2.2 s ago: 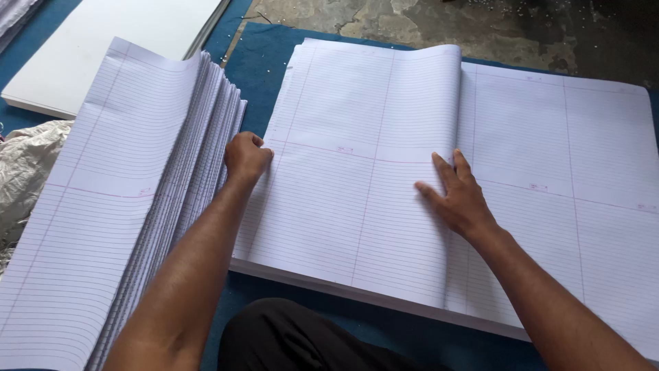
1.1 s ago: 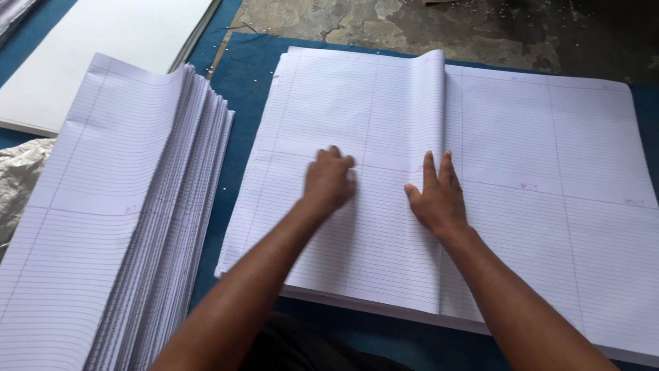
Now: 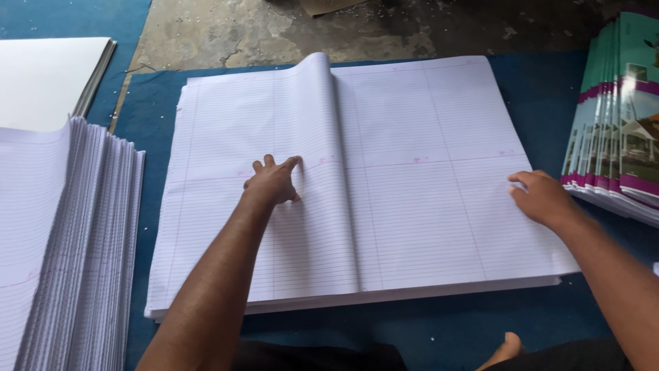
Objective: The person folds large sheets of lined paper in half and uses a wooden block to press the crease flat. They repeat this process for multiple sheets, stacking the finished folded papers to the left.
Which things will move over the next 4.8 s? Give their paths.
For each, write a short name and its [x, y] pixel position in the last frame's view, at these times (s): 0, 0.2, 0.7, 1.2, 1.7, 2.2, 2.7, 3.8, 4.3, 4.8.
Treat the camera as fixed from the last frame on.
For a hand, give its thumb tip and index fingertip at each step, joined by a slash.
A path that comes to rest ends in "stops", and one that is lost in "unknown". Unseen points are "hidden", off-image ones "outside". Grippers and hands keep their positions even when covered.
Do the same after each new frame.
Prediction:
dark wooden block: [587, 260] [587, 260] [598, 277] [585, 251] [466, 174] [350, 188] [367, 186] [351, 93] [348, 72] [345, 85]
left hand: [299, 201]/[300, 158] [297, 201]/[299, 160] [299, 200]/[300, 160] [297, 200]/[299, 160] [297, 199]/[299, 159] [297, 200]/[298, 160] [297, 200]/[299, 160] [286, 191]/[300, 156] [282, 187]/[299, 156] [281, 193]/[298, 157]
right hand: [512, 190]/[513, 177] [558, 215]/[553, 192] [571, 249]/[591, 252] [567, 230]/[584, 222] [449, 169]/[434, 164] [340, 190]/[321, 182] [362, 193]/[341, 181] [346, 101]/[337, 84] [343, 79]/[346, 59] [337, 94]/[336, 75]

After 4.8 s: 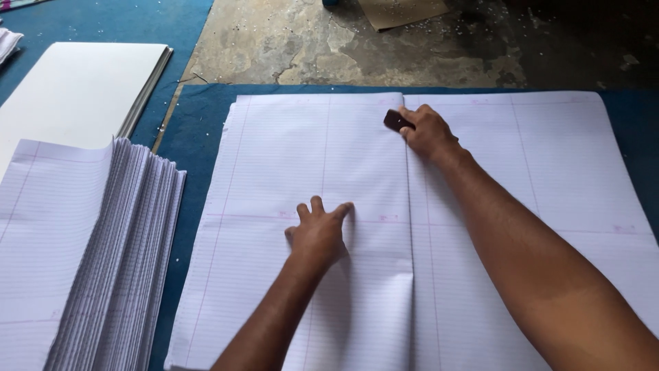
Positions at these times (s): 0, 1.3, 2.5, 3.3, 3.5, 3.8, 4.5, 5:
large lined paper sheet: [309, 218] [301, 230] [302, 227] [302, 227] [308, 223] [315, 226] [370, 232] [391, 239]
dark wooden block: [420, 131] [441, 288] [477, 304] [599, 281] stops
left hand: [328, 250]/[350, 206] [340, 257]/[329, 223] [340, 257]/[329, 223] [340, 257]/[327, 228] [311, 236]/[302, 220] [239, 244]/[233, 238] [275, 243]/[252, 232] [292, 247]/[293, 238]
right hand: [401, 130]/[401, 107] [418, 292]/[399, 266] [453, 294]/[440, 264] [475, 244]/[493, 223] [414, 237]/[437, 223] [402, 231]/[417, 237] [474, 227]/[476, 236] [480, 227]/[489, 214]

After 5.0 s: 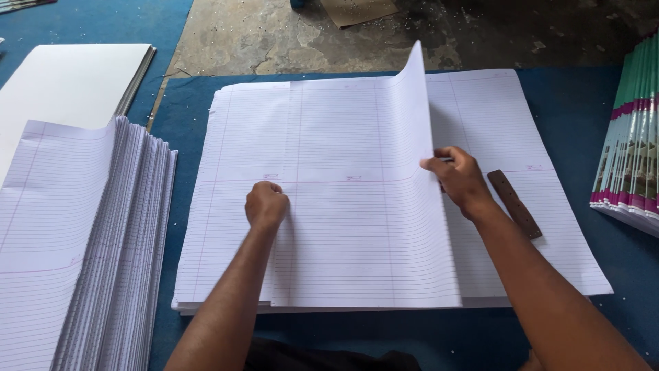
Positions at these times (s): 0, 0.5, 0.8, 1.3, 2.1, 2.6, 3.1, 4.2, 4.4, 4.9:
large lined paper sheet: [360, 185] [375, 185] [382, 182] [370, 181] [363, 181] stops
dark wooden block: [515, 204] [515, 204] [515, 204] [515, 204] [515, 204] [515, 204] [515, 204] [479, 186] [434, 186] [418, 194]
left hand: [280, 202]/[280, 196] [312, 194]/[311, 187] [315, 197]/[315, 189] [335, 192]/[319, 191] [327, 194]/[319, 187] [320, 196]/[320, 188] [362, 198]/[346, 191] [371, 217]/[372, 163] stops
right hand: [423, 163]/[433, 158] [403, 192]/[401, 175] [390, 195]/[419, 156] [360, 198]/[384, 158] [382, 180]/[390, 153] [378, 185]/[389, 156] [375, 184]/[386, 157] [469, 187]/[468, 183] [420, 187]/[406, 171] [402, 203]/[388, 185]

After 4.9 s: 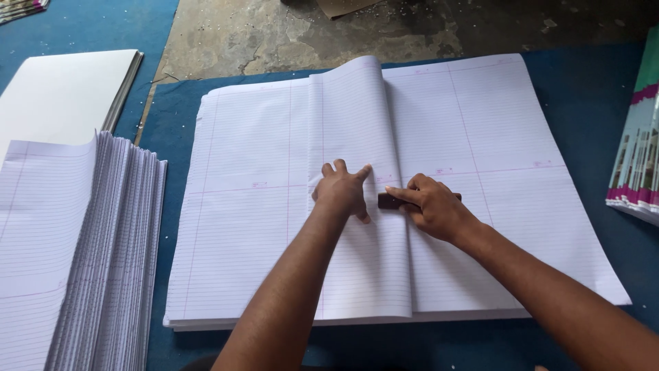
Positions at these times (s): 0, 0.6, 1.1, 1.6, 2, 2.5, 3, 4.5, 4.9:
dark wooden block: [418, 200] [407, 125] [401, 86] [396, 81] [406, 110] [420, 155] [430, 209] [519, 213] [619, 227]
left hand: [367, 226]/[369, 167] [368, 224]/[371, 168] [367, 224]/[370, 164] [366, 220]/[365, 162] [368, 225]/[357, 165] [368, 225]/[349, 173] [365, 223]/[345, 178] stops
right hand: [402, 209]/[386, 191] [390, 137]/[383, 117] [386, 94]/[387, 73] [383, 85]/[386, 65] [390, 118]/[388, 99] [399, 162]/[393, 143] [409, 214]/[396, 196] [494, 202]/[485, 186] [606, 209]/[607, 198]

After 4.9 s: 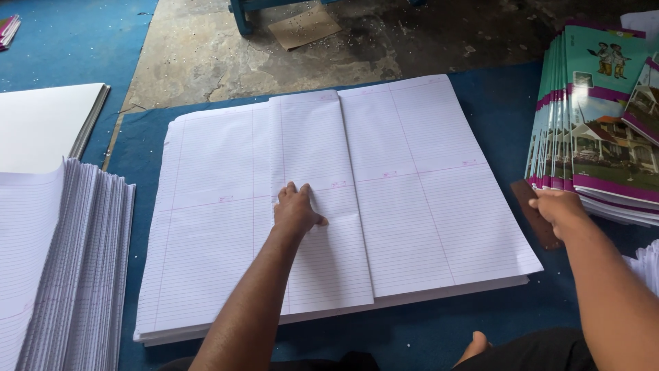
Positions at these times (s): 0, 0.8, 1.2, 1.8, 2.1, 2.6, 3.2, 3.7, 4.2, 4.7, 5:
large lined paper sheet: [317, 190] [312, 193] [302, 191] [290, 173] [268, 189] [253, 200] [180, 215] [213, 214] [189, 210] [14, 243] outside
dark wooden block: [536, 214] [529, 231] stops
left hand: [327, 225]/[306, 184] [360, 220]/[331, 192] [333, 194]/[328, 189] [281, 158]/[286, 146] [235, 179]/[246, 170] [228, 219]/[209, 211] [150, 211]/[150, 209] [193, 223]/[186, 235] [172, 210]/[162, 213] outside outside
right hand: [530, 201]/[531, 193] [445, 188]/[448, 179] [373, 209]/[378, 204] [327, 182]/[321, 205] [298, 195]/[303, 207] [278, 222]/[291, 215] [207, 213]/[218, 206] [242, 230]/[257, 228] [213, 222]/[230, 206] [60, 267]/[83, 249] outside/[30, 310]

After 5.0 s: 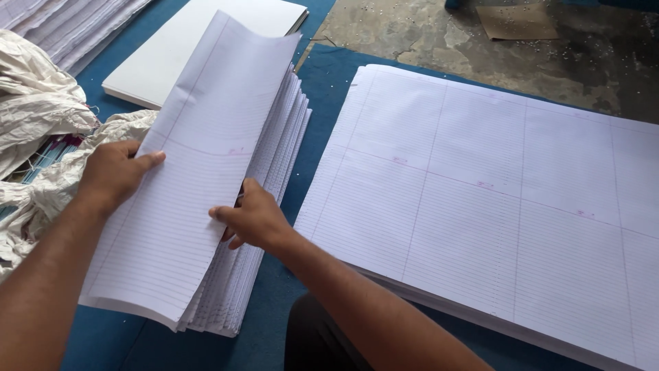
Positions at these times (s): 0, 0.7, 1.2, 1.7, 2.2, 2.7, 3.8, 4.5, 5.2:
large lined paper sheet: [198, 165] [197, 183] [192, 182] [192, 182] [192, 182] [192, 182] hidden hidden hidden
large lined paper sheet: [510, 198] [510, 198] [510, 198] [510, 198] [510, 198] [510, 198] [482, 199] [487, 199] [494, 200]
left hand: [163, 157]/[154, 155] [165, 182]/[142, 167] [174, 164]/[144, 141] [356, 158]/[355, 147] [446, 240]/[440, 215] [523, 250]/[532, 243] [618, 283]/[615, 265] [617, 287]/[615, 266] [631, 293]/[629, 272]
right hand: [213, 208]/[232, 192] [210, 228]/[252, 188] [235, 211]/[266, 179] [394, 212]/[398, 197] [479, 263]/[488, 243] [587, 286]/[595, 260] outside outside outside

